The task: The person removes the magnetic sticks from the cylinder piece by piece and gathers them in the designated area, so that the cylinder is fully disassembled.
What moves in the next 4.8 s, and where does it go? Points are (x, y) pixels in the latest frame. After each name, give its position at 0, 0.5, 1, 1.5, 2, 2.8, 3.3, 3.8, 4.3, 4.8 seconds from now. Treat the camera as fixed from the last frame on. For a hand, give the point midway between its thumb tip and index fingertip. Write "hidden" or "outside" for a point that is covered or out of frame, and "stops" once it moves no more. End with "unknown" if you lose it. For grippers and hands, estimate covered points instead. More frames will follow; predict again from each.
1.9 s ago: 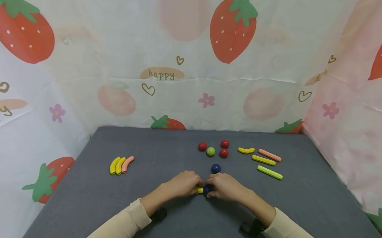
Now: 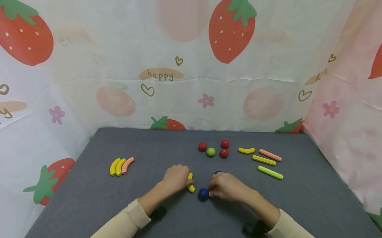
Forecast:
yellow curved magnetic stick: (190, 183) (186, 181) (165, 168) (135, 159) (133, 161) (131, 164) stops
dark blue magnetic ball: (218, 173) hidden hidden hidden hidden (214, 175) (209, 175) (207, 177) (203, 177) (200, 177)
dark blue magnetic ball: (204, 194) (201, 195) (201, 195) (201, 195) (201, 195) (201, 195) (199, 199) (202, 202) (209, 203) (216, 201)
left hand: (188, 177) (187, 176) (168, 164) (138, 159) (135, 159) (189, 167) (205, 171) (205, 172) (204, 172) (201, 174)
right hand: (207, 187) (212, 178) (212, 179) (212, 179) (212, 179) (212, 172) (207, 172) (208, 175) (205, 181) (205, 181)

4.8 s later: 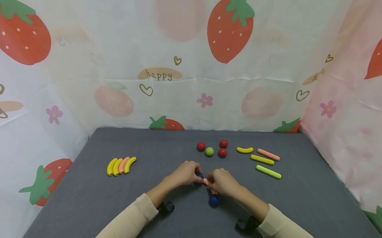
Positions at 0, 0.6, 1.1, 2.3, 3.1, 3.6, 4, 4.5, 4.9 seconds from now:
dark blue magnetic ball: (199, 177) (189, 166) (187, 151) (192, 145) stops
dark blue magnetic ball: (214, 200) (214, 200) (214, 200) (214, 200) (214, 200) (207, 195) (202, 191) (199, 187) (198, 185)
left hand: (200, 174) (190, 163) (189, 148) (194, 142) (192, 149) (198, 171) (201, 183) stops

